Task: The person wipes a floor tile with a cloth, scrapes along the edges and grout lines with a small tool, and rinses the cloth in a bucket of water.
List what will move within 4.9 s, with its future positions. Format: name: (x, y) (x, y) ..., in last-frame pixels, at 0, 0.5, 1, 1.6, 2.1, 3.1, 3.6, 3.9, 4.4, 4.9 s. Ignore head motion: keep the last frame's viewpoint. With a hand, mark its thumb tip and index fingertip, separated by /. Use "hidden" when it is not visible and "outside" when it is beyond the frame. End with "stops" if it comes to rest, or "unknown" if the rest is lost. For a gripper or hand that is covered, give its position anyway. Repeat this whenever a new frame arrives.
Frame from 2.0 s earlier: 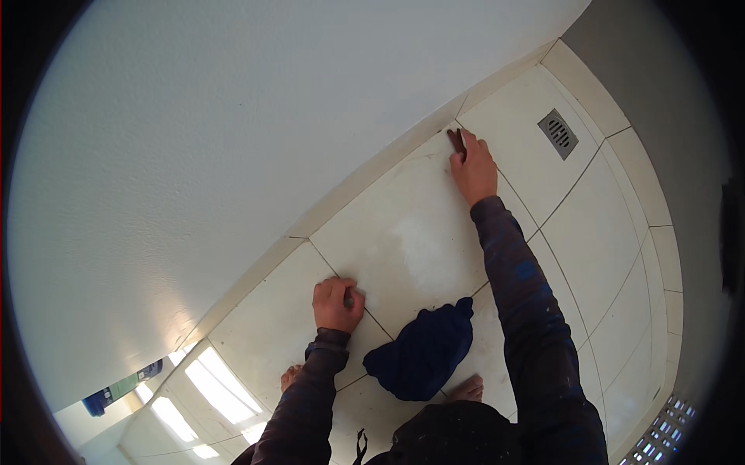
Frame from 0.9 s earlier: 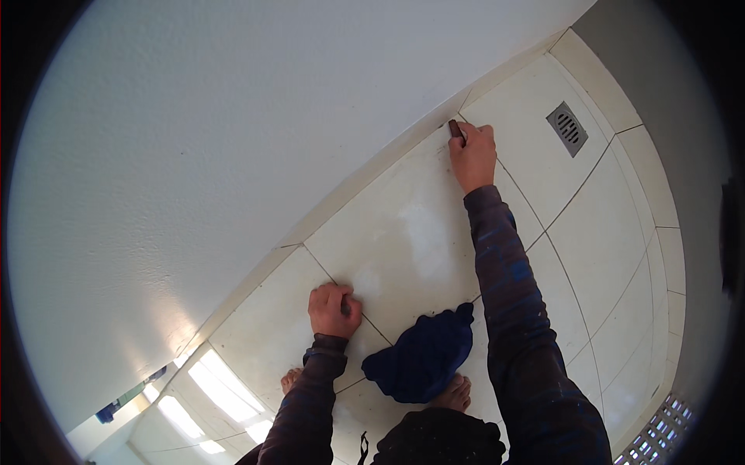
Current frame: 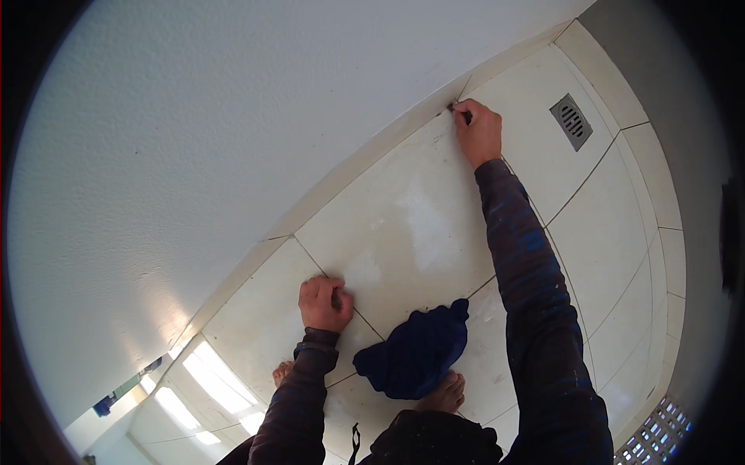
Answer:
folded reddish-brown sandpaper: (455, 110) (450, 113) (453, 114) (390, 139) (364, 150) (379, 181) (447, 277) (431, 240) (465, 117) (481, 154)
dark blue cloth: (414, 352) (414, 352) (414, 352) (414, 352) (414, 352) (414, 352) (414, 352) (414, 352) (550, 158) (552, 50)
left hand: (338, 292)/(338, 285) (339, 292)/(339, 286) (342, 290)/(343, 285) (331, 293)/(331, 288) (324, 298)/(324, 292) (316, 277)/(315, 271) (437, 265)/(440, 261) (437, 232)/(431, 223) (480, 117)/(466, 120) (484, 154)/(477, 152)
right hand: (457, 115)/(455, 111) (444, 123)/(448, 120) (452, 115)/(461, 120) (390, 126)/(391, 119) (368, 137)/(372, 133) (398, 168)/(396, 166) (461, 266)/(461, 254) (456, 318)/(482, 299) (566, 151)/(570, 145) (570, 33)/(567, 29)

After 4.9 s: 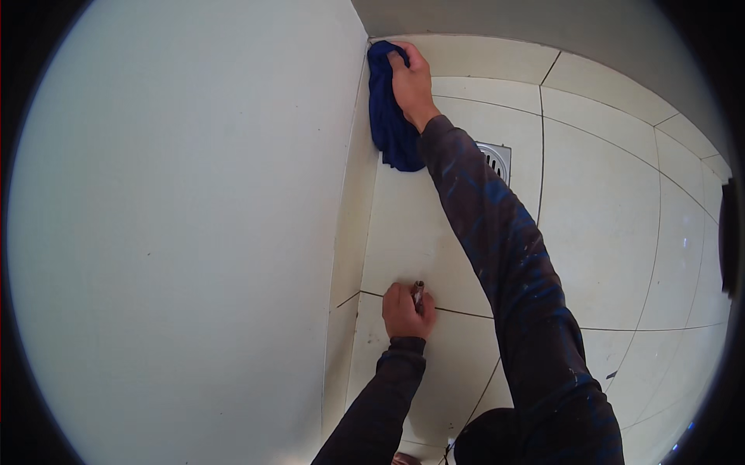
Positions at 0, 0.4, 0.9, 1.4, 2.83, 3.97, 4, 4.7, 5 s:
folded reddish-brown sandpaper: (418, 296) (419, 298) (446, 312) hidden (412, 401) (439, 281) (424, 268) (355, 201) (360, 196)
dark blue cloth: (391, 110) (382, 176) (378, 281) (364, 398) (375, 448) stops
left hand: (421, 294)/(413, 299) (425, 295)/(416, 296) (447, 319)/(441, 303) outside (406, 405)/(407, 386) (414, 290)/(404, 272) (416, 280)/(406, 267) (412, 298)/(409, 295) (410, 292)/(405, 295)
right hand: (390, 53)/(385, 48) (373, 130)/(362, 124) (340, 279)/(329, 273) (334, 428)/(324, 424) (414, 423)/(417, 396) (438, 293)/(437, 276) (425, 276)/(425, 257) (353, 224)/(350, 181) (364, 222)/(352, 179)

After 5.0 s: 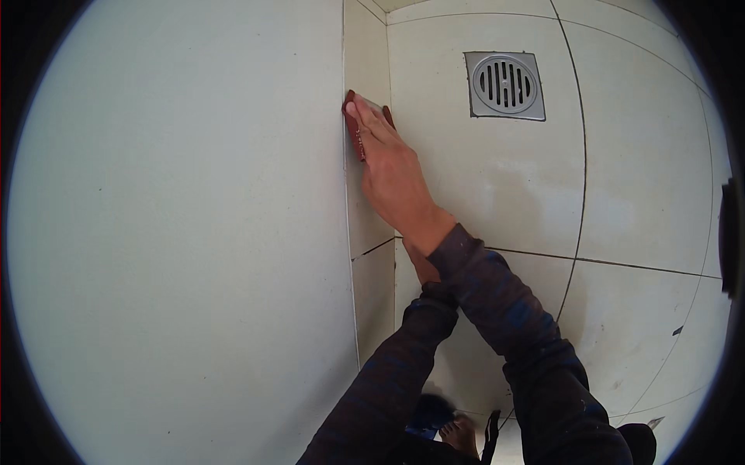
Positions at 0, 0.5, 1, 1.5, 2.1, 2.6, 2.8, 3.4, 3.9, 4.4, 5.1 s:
folded reddish-brown sandpaper: (367, 126) (362, 151) (346, 138) (377, 100) (359, 76) (359, 90) (362, 56) (367, 79) (371, 58) (353, 52) (358, 82)
left hand: (449, 232)/(444, 235) (452, 235)/(441, 233) (410, 235)/(427, 223) (458, 227)/(443, 219) (464, 240)/(437, 227) (459, 244)/(438, 226) (460, 239)/(436, 224) (467, 246)/(442, 232) (469, 249)/(445, 240) (446, 246)/(442, 239) (447, 245)/(440, 233)
right hand: (378, 154)/(352, 109) (361, 174)/(350, 136) (340, 158)/(333, 116) (363, 114)/(365, 79) (352, 87)/(348, 61) (348, 100)/(345, 71) (352, 67)/(351, 45) (369, 100)/(359, 61) (369, 74)/(368, 41) (361, 70)/(342, 37) (375, 101)/(343, 57)

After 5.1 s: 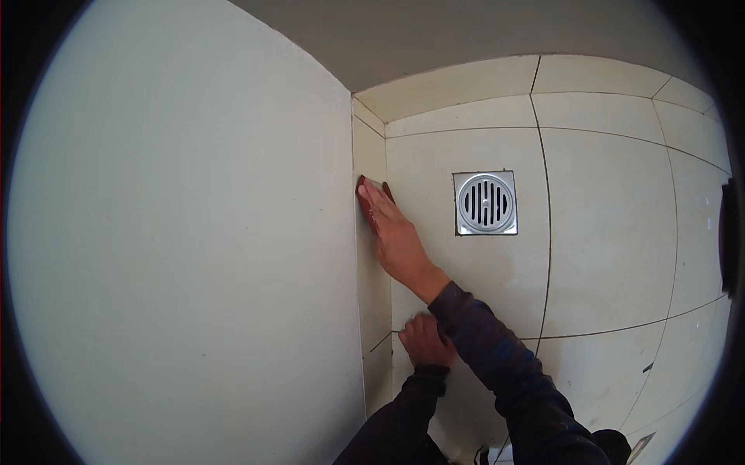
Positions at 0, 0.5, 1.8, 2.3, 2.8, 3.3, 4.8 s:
folded reddish-brown sandpaper: (374, 203) (381, 185) (376, 247) (374, 299) (376, 296) (376, 311) (383, 422)
dark blue cloth: (431, 461) (431, 461) (431, 461) (431, 461) (431, 461) (431, 461) outside
left hand: (441, 328)/(436, 320) (459, 318)/(440, 308) (431, 416)/(429, 406) (427, 417)/(425, 408) (430, 417)/(428, 408) (429, 416)/(428, 408) outside
right hand: (386, 219)/(362, 181) (389, 221)/(372, 177) (387, 268)/(373, 233) (385, 312)/(371, 288) (389, 316)/(373, 287) (382, 324)/(372, 296) (388, 431)/(373, 416)

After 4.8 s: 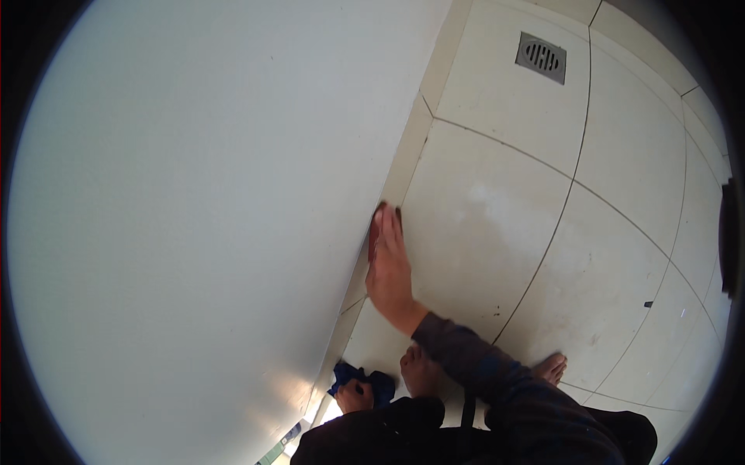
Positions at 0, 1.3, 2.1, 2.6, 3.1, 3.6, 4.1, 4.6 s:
folded reddish-brown sandpaper: (382, 231) (394, 218) (392, 227) (363, 292) (361, 308) (372, 287) (365, 279) (360, 304)
right hand: (381, 253)/(377, 212) (392, 237)/(389, 205) (383, 257)/(385, 223) (359, 312)/(355, 280) (357, 324)/(357, 292) (366, 305)/(368, 273) (354, 305)/(355, 268) (352, 322)/(347, 292)

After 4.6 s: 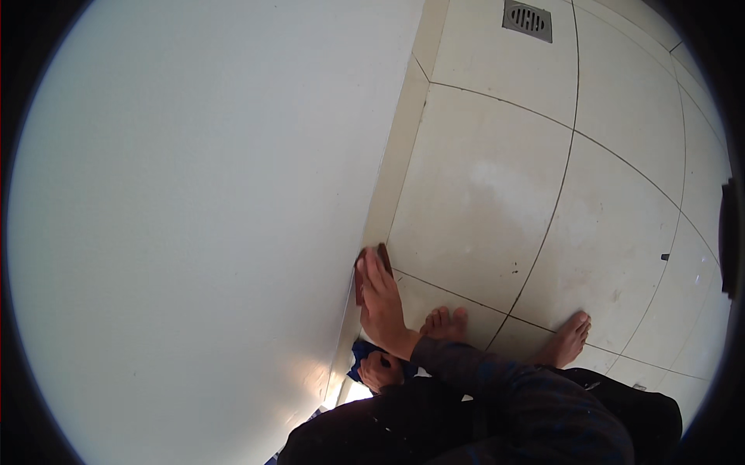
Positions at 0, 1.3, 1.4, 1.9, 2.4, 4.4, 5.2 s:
folded reddish-brown sandpaper: (371, 273) (406, 261) (413, 221) (449, 117) (440, 137) (464, 63) (439, 171)
left hand: (385, 351)/(385, 355) (385, 355)/(384, 358) (383, 356)/(383, 359) (389, 357)/(388, 360) (385, 359)/(386, 363) (383, 362)/(382, 364) (433, 325)/(428, 327)
right hand: (364, 294)/(358, 261) (387, 285)/(395, 251) (392, 243)/(403, 210) (429, 132)/(437, 112) (420, 151)/(428, 130) (433, 96)/(441, 69) (422, 195)/(436, 152)

